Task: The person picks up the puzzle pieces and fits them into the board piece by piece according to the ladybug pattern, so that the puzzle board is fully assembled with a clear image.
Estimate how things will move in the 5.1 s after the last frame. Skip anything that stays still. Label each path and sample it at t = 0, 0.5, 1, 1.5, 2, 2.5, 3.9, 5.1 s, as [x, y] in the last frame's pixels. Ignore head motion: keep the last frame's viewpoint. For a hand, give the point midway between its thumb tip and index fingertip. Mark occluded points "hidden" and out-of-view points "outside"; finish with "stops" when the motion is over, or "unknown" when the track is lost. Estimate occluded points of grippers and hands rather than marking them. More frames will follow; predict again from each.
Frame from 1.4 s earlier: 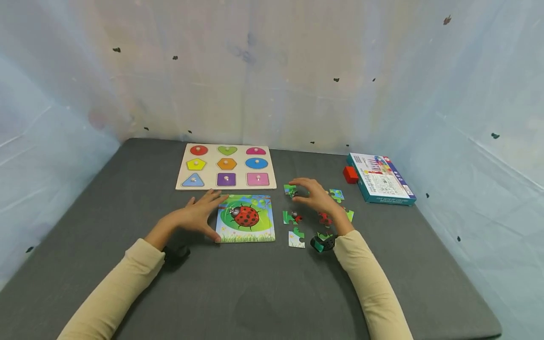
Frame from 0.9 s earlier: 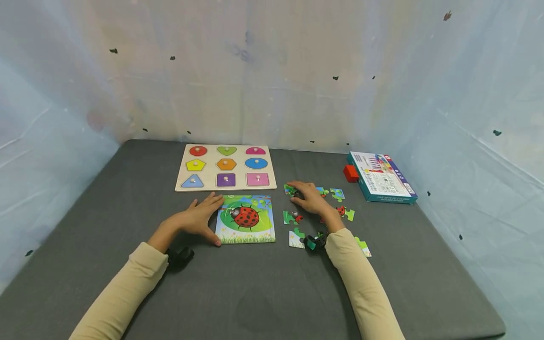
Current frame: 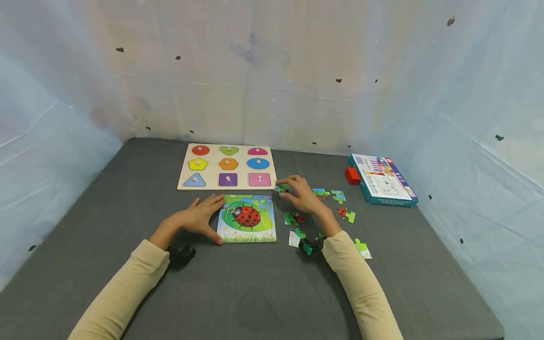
green leaf corner puzzle piece: [281, 188] [235, 201] [232, 202] stops
right hand: [275, 190] [239, 199] [230, 209] [227, 210] [226, 211] [228, 207] [231, 206] [301, 183]

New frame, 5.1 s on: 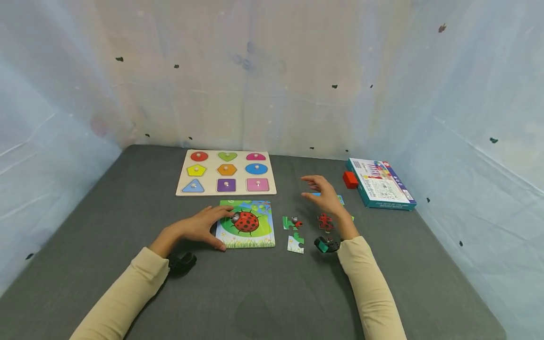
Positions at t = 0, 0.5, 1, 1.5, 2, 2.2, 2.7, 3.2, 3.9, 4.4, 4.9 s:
blue and green edge puzzle piece: [317, 195] [317, 195] [317, 198] [318, 198] [305, 193] [292, 191] [261, 197] [243, 205] stops
right hand: [299, 187] [311, 193] [313, 196] [312, 198] [297, 193] [284, 193] [252, 199] [236, 207] [234, 212] stops

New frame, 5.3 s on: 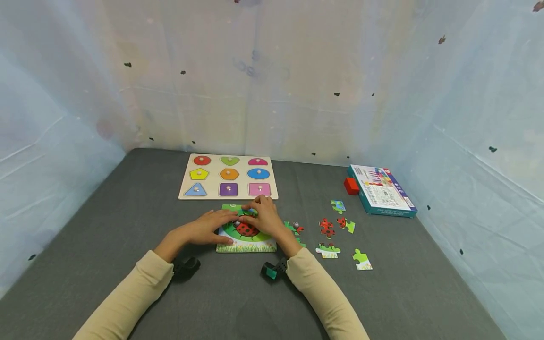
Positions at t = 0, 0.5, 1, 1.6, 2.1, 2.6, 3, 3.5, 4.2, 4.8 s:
right hand: [237, 214] [239, 214] [239, 214] [248, 213] [248, 215] [255, 210] [288, 196] [321, 193] [336, 204] [333, 204]

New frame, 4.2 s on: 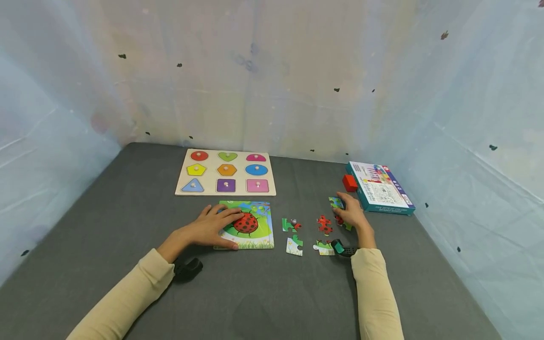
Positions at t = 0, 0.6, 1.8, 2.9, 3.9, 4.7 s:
blue and green corner puzzle piece: [336, 203] [336, 203] [328, 198] [274, 201] [261, 208] [260, 210]
right hand: [334, 201] [331, 201] [323, 198] [267, 203] [250, 211] [250, 213]

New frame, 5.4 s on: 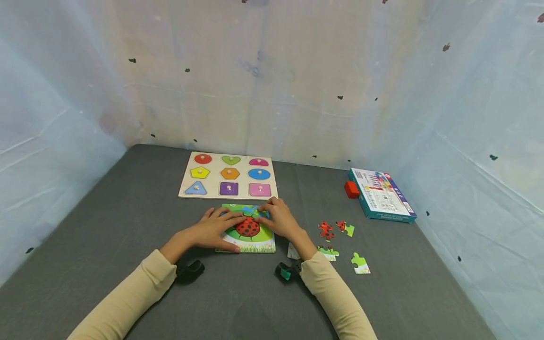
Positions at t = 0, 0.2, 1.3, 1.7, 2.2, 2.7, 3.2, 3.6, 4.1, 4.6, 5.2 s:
green ladybug face puzzle piece: [291, 230] [291, 230] [291, 230] [291, 230] [291, 230] [291, 230] [291, 230] [291, 229] [291, 229] [277, 226] [240, 225]
left hand: [239, 234] [238, 233] [231, 233] [226, 233] stops
right hand: [253, 216] [253, 216] [257, 219] [257, 219] [259, 218] [282, 219] [289, 231] [290, 231] [289, 231] [274, 226] [240, 227]

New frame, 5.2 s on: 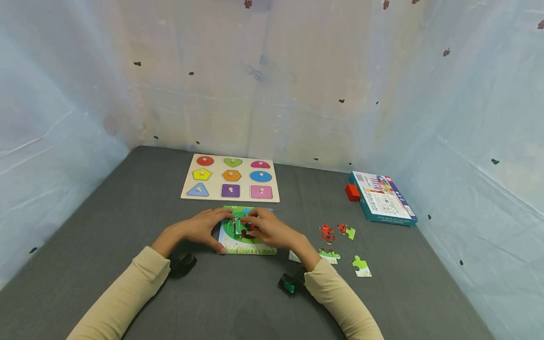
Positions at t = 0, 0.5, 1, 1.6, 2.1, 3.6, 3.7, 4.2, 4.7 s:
right hand: [241, 228] [231, 228] [229, 230] [230, 228] [233, 229] stops

